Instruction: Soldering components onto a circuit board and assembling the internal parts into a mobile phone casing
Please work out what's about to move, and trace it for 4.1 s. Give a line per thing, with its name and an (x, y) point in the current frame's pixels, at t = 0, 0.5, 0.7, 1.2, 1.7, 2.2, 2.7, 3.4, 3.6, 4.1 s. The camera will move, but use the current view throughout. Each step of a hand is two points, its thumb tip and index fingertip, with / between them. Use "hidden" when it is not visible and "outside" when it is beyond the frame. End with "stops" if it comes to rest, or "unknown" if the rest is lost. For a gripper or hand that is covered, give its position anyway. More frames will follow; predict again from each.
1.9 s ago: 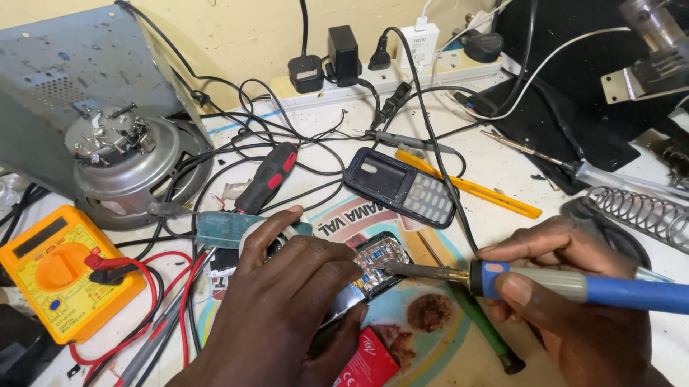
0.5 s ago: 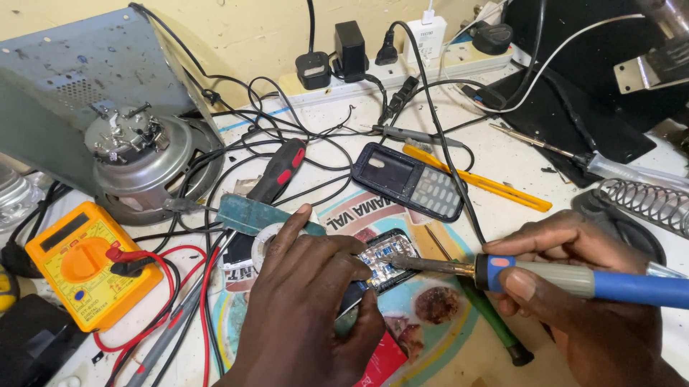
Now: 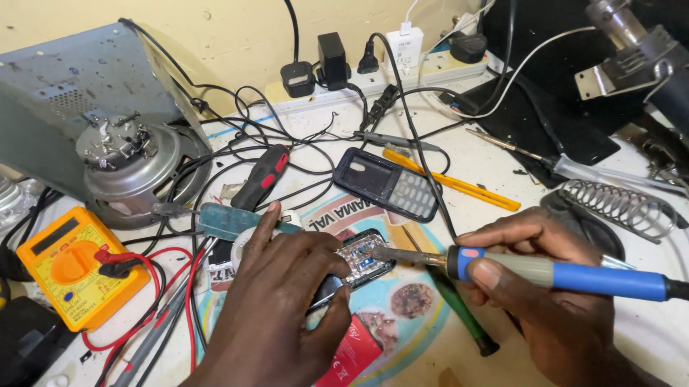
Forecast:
opened mobile phone with exposed circuit board and screen: (340, 271) (345, 277) (333, 268) (317, 288) (326, 297) (312, 287) (294, 259) (285, 270) (289, 270) (286, 275)
blue and grey soldering iron: (511, 269) (527, 243) (477, 185) (453, 213) (464, 219) (470, 201) (416, 247) (388, 270) (395, 265) (392, 270)
left hand: (344, 287)/(346, 275) (352, 310)/(361, 227) (351, 306)/(329, 237) (330, 332)/(336, 301) (341, 344)/(332, 319) (337, 343)/(332, 319) (323, 304)/(298, 243) (319, 304)/(292, 216) (320, 306)/(296, 213) (311, 313)/(291, 211)
right hand: (481, 267)/(469, 247) (486, 234)/(471, 197) (404, 239)/(403, 127) (377, 252)/(402, 161) (380, 253)/(412, 161) (398, 235)/(419, 141) (344, 299)/(352, 222) (347, 304)/(322, 250) (351, 306)/(340, 242) (350, 309)/(325, 252)

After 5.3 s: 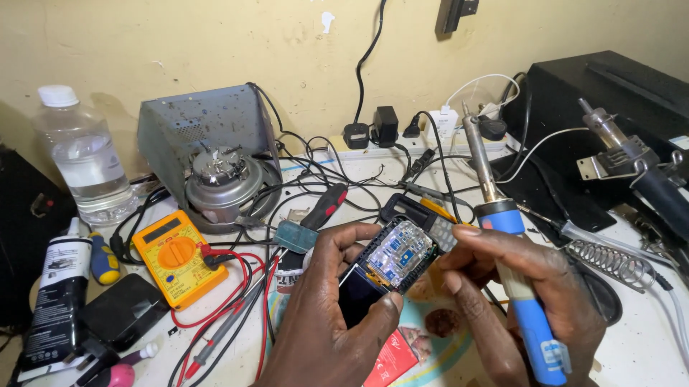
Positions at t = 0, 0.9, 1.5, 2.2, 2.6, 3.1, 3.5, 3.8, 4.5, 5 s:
opened mobile phone with exposed circuit board and screen: (383, 271) (392, 281) (393, 281) (385, 281) (390, 282) (390, 282) (387, 279) (376, 270) (358, 256) (360, 255)
blue and grey soldering iron: (511, 258) (495, 280) (496, 282) (515, 281) (533, 264) (534, 263) (549, 262) (612, 242) (606, 320) (590, 323)
left hand: (392, 297)/(382, 233) (400, 318)/(388, 233) (402, 319)/(390, 232) (384, 309)/(387, 243) (393, 314)/(388, 246) (395, 315)/(389, 244) (393, 311)/(384, 245) (381, 298)/(371, 234) (357, 287)/(356, 222) (360, 291)/(355, 211)
right hand: (447, 272)/(466, 230) (411, 303)/(446, 262) (415, 302)/(447, 262) (430, 305)/(466, 266) (437, 296)/(495, 245) (440, 299)/(493, 250) (481, 302)/(511, 251) (655, 307)/(623, 170) (610, 339)/(585, 278) (575, 339)/(560, 283)

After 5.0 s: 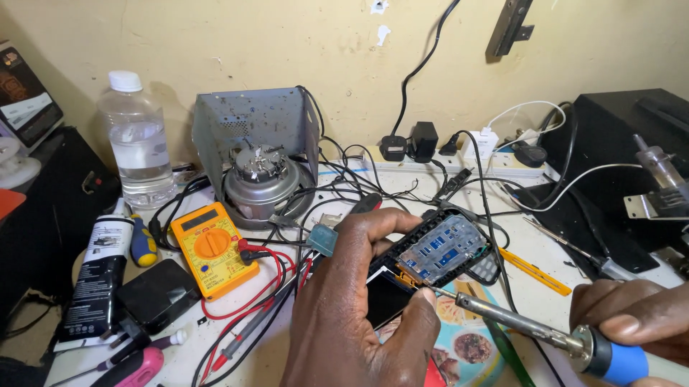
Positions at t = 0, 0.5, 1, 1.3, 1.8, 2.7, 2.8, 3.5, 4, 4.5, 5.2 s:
opened mobile phone with exposed circuit board and screen: (420, 267) (420, 267) (420, 267) (421, 266) (419, 272) (452, 302) (460, 309) (460, 312) (452, 316) (454, 309) (452, 308)
blue and grey soldering iron: (651, 368) (643, 359) (662, 356) (660, 358) outside (660, 296) (632, 308) (591, 316) (569, 313) (599, 304) (587, 326)
left hand: (419, 304)/(417, 222) (419, 301)/(417, 221) (422, 299)/(416, 224) (423, 299)/(416, 224) (448, 296)/(415, 235) (469, 322)/(441, 250) (478, 329)/(450, 254) (476, 333)/(452, 261) (465, 332)/(448, 264) (475, 338)/(447, 258) (478, 358)/(452, 254)
right hand: (632, 382)/(618, 320) (639, 371)/(611, 312) (664, 367)/(626, 312) (654, 366)/(624, 311) outside/(671, 285) (587, 323)/(583, 272) (529, 344)/(549, 291) (480, 361)/(488, 307) (481, 348)/(474, 302) (504, 323)/(535, 290) (515, 384)/(506, 318)

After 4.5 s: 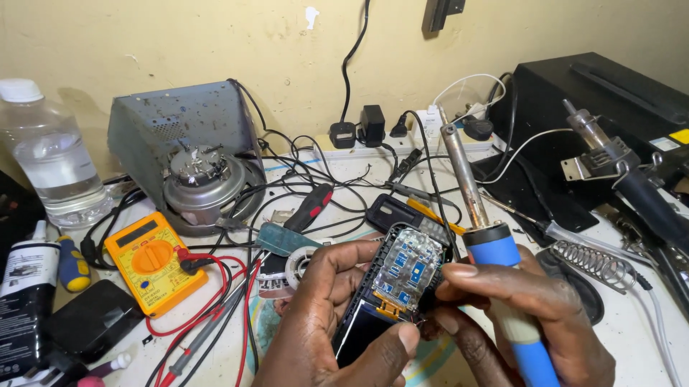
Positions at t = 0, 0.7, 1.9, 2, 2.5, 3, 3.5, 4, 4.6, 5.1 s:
opened mobile phone with exposed circuit board and screen: (390, 301) (386, 301) (386, 313) (383, 316) (387, 325) (379, 323) (389, 327) (396, 344) (344, 289) (327, 282)
blue and grey soldering iron: (506, 285) (487, 312) (564, 240) (595, 234) outside outside outside (684, 320) stops
red phone battery: (387, 367) (387, 367) (387, 367) (387, 367) (387, 367) (387, 367) (387, 367) (387, 367) (387, 367) (373, 372)
left hand: (409, 328)/(385, 249) (412, 348)/(389, 244) (408, 351)/(383, 252) (408, 355)/(378, 263) (410, 363)/(380, 282) (401, 361)/(372, 294) (406, 371)/(381, 294) (416, 383)/(404, 298) (357, 300)/(351, 269) (325, 299)/(327, 262)
right hand: (439, 309)/(462, 273) (445, 370)/(434, 305) (543, 265)/(565, 184) (584, 246)/(597, 177) outside outside (639, 364)/(674, 347) (422, 302)/(406, 306) (389, 313)/(382, 298) outside/(345, 355)

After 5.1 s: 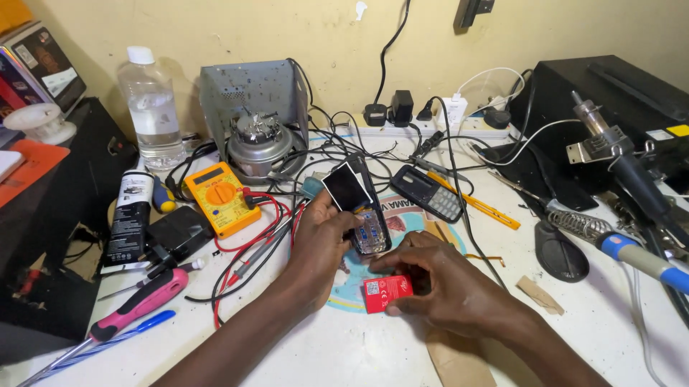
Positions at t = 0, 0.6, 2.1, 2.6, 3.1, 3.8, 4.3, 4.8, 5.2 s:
opened mobile phone with exposed circuit board and screen: (361, 210) (390, 201) (396, 213) (396, 214) (395, 217) (393, 221) (393, 221) (392, 223) (384, 212)
red phone battery: (388, 292) (440, 212) hidden hidden hidden (409, 237) (392, 235) (388, 239) (382, 228)
left hand: (359, 220)/(362, 197) (398, 157)/(411, 175) (387, 171)/(436, 187) (386, 171)/(434, 187) (384, 174)/(432, 188) (385, 178)/(429, 190) (388, 177)/(425, 193) (385, 181)/(425, 197) (383, 169)/(388, 183)
right hand: (390, 310)/(369, 270) (440, 214)/(447, 192) unknown

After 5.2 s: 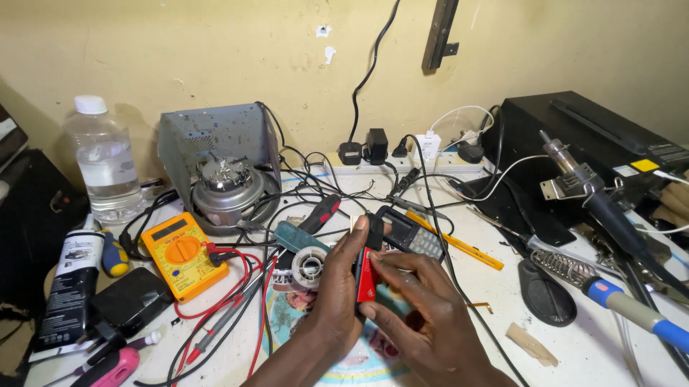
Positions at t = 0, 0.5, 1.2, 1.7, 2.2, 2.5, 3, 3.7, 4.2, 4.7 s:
opened mobile phone with exposed circuit board and screen: (367, 263) (387, 255) (390, 254) (392, 264) (388, 259) (375, 249) (377, 251) (363, 247) (366, 248) (398, 266)
left hand: (363, 220)/(370, 227) (402, 257)/(393, 229) (394, 263)/(382, 234) (410, 274)/(410, 247) (403, 267)/(401, 249) (388, 252)/(385, 237) (386, 273)/(360, 226) (376, 259)/(346, 225) (383, 262)/(340, 226) (411, 287)/(402, 244)
right hand: (369, 309)/(375, 256) (399, 275)/(396, 268) (402, 286)/(408, 275) (401, 292)/(413, 293) (398, 296)/(406, 284) (412, 273)/(410, 281) (418, 269)/(411, 273) (409, 273)/(407, 279) (401, 275)/(403, 252) (417, 276)/(413, 224)

